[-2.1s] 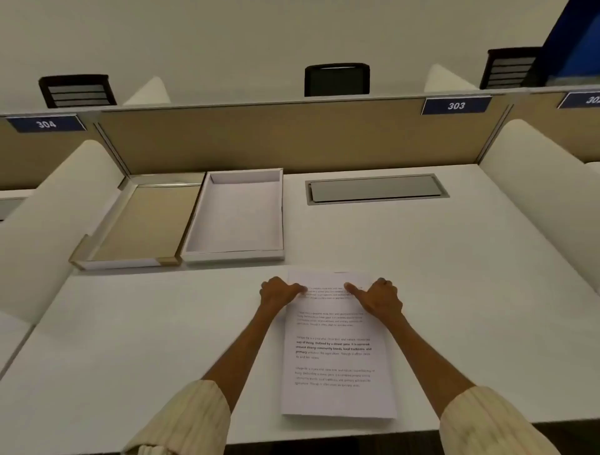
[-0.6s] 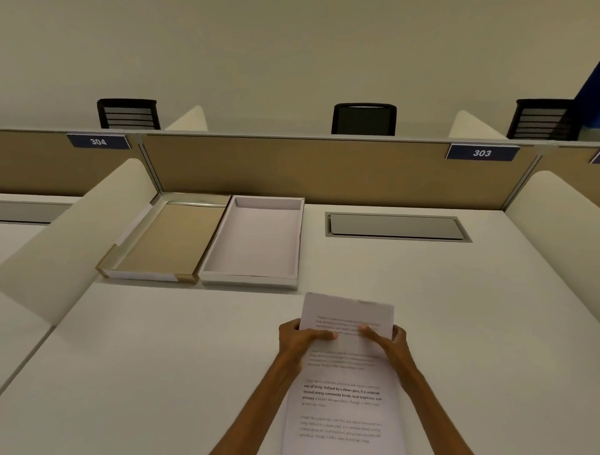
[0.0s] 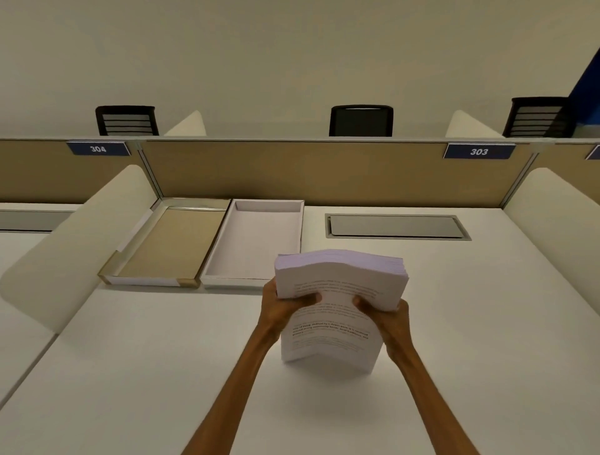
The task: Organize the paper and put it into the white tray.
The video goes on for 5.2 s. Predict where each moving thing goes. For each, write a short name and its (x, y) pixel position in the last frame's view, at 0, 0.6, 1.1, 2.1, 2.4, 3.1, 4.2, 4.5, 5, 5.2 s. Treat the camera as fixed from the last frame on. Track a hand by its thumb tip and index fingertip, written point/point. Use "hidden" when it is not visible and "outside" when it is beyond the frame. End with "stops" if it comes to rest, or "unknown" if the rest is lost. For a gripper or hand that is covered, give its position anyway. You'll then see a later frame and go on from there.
stack of printed paper: (335, 314) (335, 312) (335, 297) (333, 305) (333, 310) (328, 297) (262, 238) stops
left hand: (317, 295)/(311, 272) (316, 309)/(308, 296) (318, 280)/(304, 274) (309, 294)/(295, 281) (311, 292)/(299, 278) (310, 302)/(292, 293) (240, 243)/(232, 242) (241, 247)/(230, 245) (239, 253)/(234, 250) (239, 232)/(231, 225)
right hand: (355, 301)/(360, 289) (349, 316)/(353, 307) (355, 288)/(360, 288) (345, 336)/(357, 318) (349, 325)/(362, 306) (342, 318)/(350, 312) (267, 234)/(281, 241) (273, 234)/(288, 243) (279, 245)/(286, 247) (282, 232)/(288, 237)

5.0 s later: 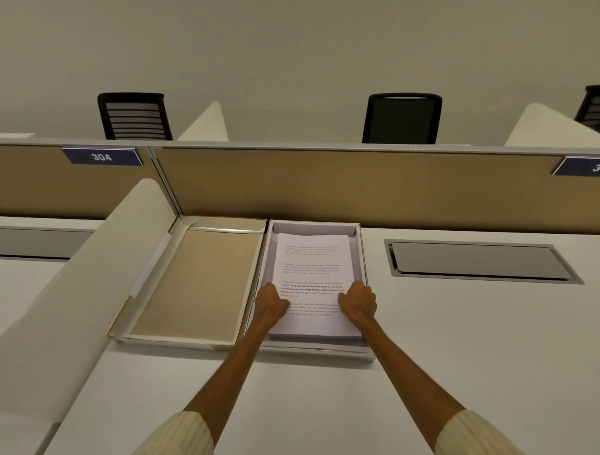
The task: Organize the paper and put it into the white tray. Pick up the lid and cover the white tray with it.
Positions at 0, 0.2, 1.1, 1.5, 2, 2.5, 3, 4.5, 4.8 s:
stack of printed paper: (314, 283) (315, 285) (303, 319) (303, 319) (303, 319) (303, 319) (303, 319) (303, 319) hidden
gold-edged box lid: (197, 281) (197, 281) (197, 281) (197, 281) (197, 281) (197, 281) (202, 283) (287, 259) (301, 271)
left hand: (288, 303)/(280, 298) (291, 279)/(278, 268) (337, 42)/outside unknown
right hand: (339, 292)/(347, 293) (347, 279)/(354, 285) unknown

